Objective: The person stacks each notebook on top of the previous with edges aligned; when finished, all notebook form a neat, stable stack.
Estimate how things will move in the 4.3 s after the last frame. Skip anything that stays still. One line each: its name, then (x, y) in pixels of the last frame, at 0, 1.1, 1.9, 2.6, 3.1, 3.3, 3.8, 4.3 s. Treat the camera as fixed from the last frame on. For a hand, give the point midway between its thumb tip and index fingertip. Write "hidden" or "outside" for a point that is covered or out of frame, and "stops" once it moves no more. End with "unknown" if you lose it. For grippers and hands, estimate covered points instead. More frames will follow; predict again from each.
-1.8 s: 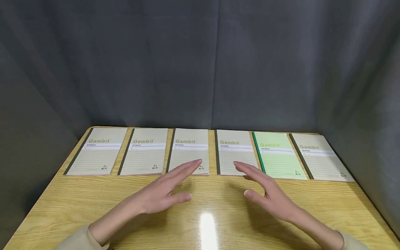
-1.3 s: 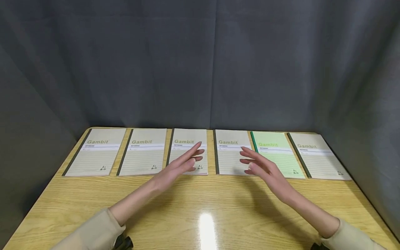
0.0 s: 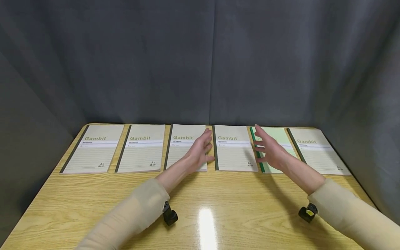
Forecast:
gray Gambit notebook: (234, 148) (231, 142) (203, 133) (188, 140) (186, 143) stops
left hand: (210, 130) (211, 137) (185, 131) (171, 139) stops
right hand: (253, 129) (248, 138) (222, 128) (209, 134) (206, 139) stops

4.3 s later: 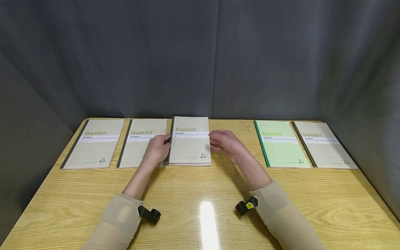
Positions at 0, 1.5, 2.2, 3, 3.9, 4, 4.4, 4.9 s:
left hand: (172, 136) (174, 138) (173, 137) (173, 137) (204, 114) (214, 114) (238, 120) (253, 128)
right hand: (209, 136) (207, 136) (207, 136) (207, 136) (256, 117) (267, 117) (288, 121) (298, 125)

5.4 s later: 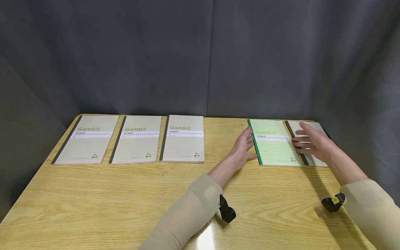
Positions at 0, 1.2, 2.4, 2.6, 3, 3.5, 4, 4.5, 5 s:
green Gambit notebook: (274, 142) (265, 137) (212, 128) (206, 128) (196, 129) (187, 130) (184, 134) stops
left hand: (250, 127) (242, 135) (191, 125) (186, 125) (178, 126) (170, 127) (168, 130) stops
right hand: (292, 127) (277, 131) (231, 123) (226, 123) (218, 125) (212, 128) (208, 132) stops

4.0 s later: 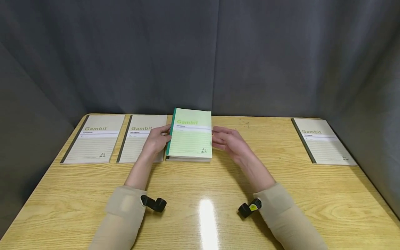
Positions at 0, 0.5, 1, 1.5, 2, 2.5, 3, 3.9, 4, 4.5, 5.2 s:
right hand: (214, 131) (213, 132) (212, 132) (212, 133) (211, 133) (211, 133) (210, 134) (212, 134) (212, 135) (213, 134) (264, 124)

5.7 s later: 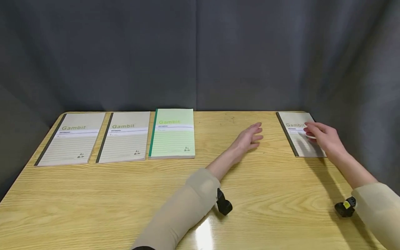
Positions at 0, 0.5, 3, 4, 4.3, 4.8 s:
gray Gambit notebook: (303, 134) (303, 134) (246, 117) (182, 117) (175, 121) (173, 124)
left hand: (257, 124) (278, 131) (222, 116) (162, 118) (157, 122) (155, 125)
right hand: (300, 124) (316, 127) (264, 115) (206, 113) (199, 117) (195, 122)

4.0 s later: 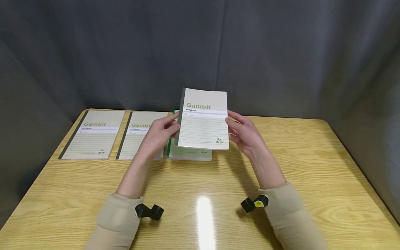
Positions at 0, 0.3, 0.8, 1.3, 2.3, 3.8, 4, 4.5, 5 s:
gray Gambit notebook: (203, 119) (196, 123) (192, 126) (191, 128) (191, 131) stops
left hand: (182, 119) (175, 122) (173, 125) (172, 127) (173, 130) stops
right hand: (225, 116) (217, 119) (213, 124) (210, 126) (211, 129) stops

